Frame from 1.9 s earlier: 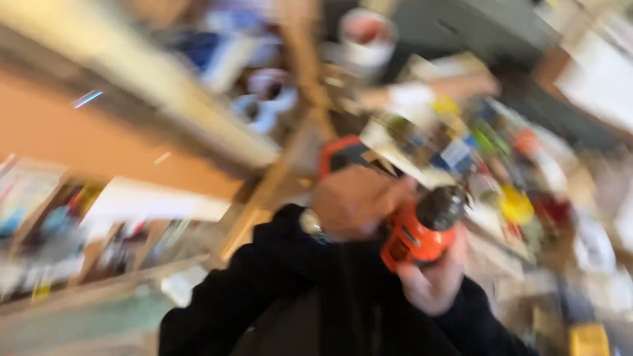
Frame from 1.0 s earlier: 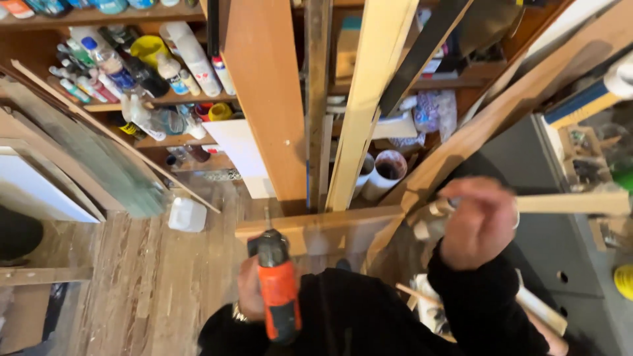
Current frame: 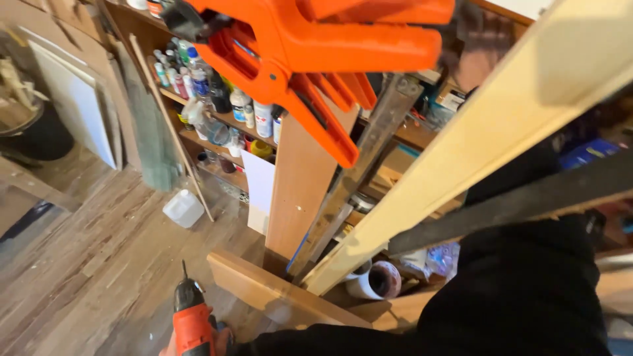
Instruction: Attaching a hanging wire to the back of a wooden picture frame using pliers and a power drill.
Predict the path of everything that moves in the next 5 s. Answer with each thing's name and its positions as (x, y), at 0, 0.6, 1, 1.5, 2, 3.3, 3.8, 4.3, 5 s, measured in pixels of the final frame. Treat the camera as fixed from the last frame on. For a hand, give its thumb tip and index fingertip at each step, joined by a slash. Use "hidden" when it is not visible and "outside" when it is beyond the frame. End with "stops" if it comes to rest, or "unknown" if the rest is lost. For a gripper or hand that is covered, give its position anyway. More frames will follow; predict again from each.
orange and black cordless drill: (193, 324) (207, 323) (206, 321) (92, 331) outside outside outside hidden hidden
small cardboard screw box: hidden hidden hidden hidden (8, 280) outside outside outside outside
left hand: (228, 328)/(205, 309) (222, 325)/(209, 300) (221, 335)/(206, 309) (93, 353)/(90, 327) outside outside outside unknown
right hand: (452, 53)/(482, 17) (382, 145)/(399, 126) (324, 234)/(335, 212) (287, 314)/(299, 290) outside/(3, 262) outside outside outside outside

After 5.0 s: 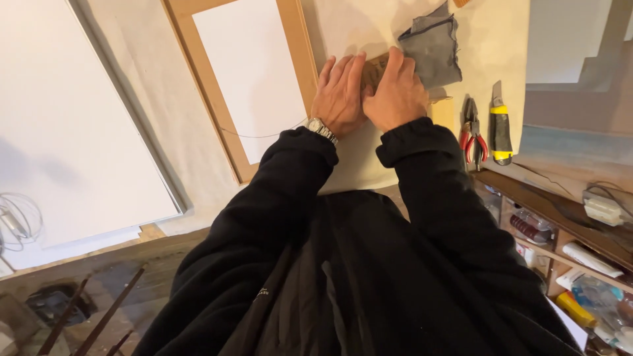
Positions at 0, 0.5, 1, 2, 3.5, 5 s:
small cardboard screw box: (375, 73) (385, 76) (380, 71) (386, 77) (390, 65) (390, 65)
left hand: (369, 92)/(359, 53) (369, 106)/(359, 48) (367, 102)/(365, 74) (362, 107)/(373, 79) (241, 172)/(225, 157) (226, 178)/(212, 164)
right hand: (369, 90)/(395, 49) (411, 74)/(422, 42) (386, 100)/(378, 91) (391, 106)/(393, 103) (387, 63)/(394, 63) outside

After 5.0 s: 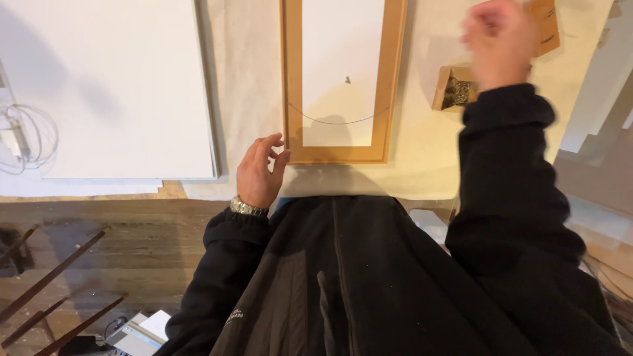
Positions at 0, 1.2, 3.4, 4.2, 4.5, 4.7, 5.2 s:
orange and black cordless drill: hidden hidden hidden (374, 164) (404, 164) (372, 174) (371, 162)
left hand: (288, 152)/(279, 135) (431, 110)/(451, 98) (321, 141)/(312, 123) (304, 155)/(305, 148) (292, 153)/(292, 150) (298, 148)/(298, 144) (310, 147)/(310, 143)
right hand: (476, 22)/(475, 20) (481, 106)/(495, 95) unknown

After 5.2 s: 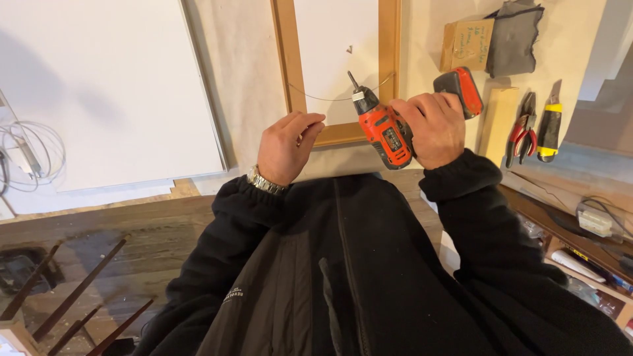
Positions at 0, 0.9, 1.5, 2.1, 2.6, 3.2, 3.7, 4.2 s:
orange and black cordless drill: (385, 132) (421, 72) (412, 61) (390, 163) (387, 171) (348, 161) (319, 158) (315, 161)
small metal screws: (349, 48) (349, 48) (349, 91) (350, 134) (350, 140) (319, 133) (298, 128) (295, 128)
left hand: (320, 124)/(320, 119) (321, 126)/(321, 122) (309, 124)/(308, 119) (336, 139)/(339, 131) (286, 142)/(288, 137) (281, 136)/(275, 133) (298, 129)/(285, 132) (300, 127)/(289, 131)
right hand: (401, 115)/(394, 104) (395, 100)/(397, 85) (391, 91)/(390, 86) (373, 172)/(377, 154) (366, 185)/(366, 168) (337, 178)/(339, 161) (319, 175)/(319, 150) (314, 175)/(315, 149)

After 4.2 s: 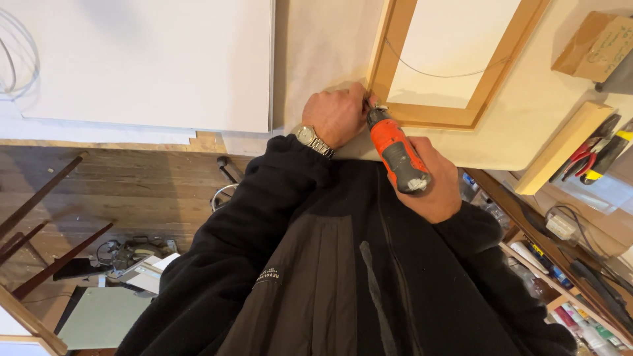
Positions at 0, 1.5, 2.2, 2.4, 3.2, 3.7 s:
orange and black cordless drill: (398, 154) (378, 163) (380, 162) (380, 163) (370, 159) (372, 159)
right hand: (390, 170)/(403, 141) (376, 174)/(389, 152) (376, 172)/(392, 151) (377, 172)/(391, 150) (366, 168)/(385, 154) (369, 166)/(386, 159)

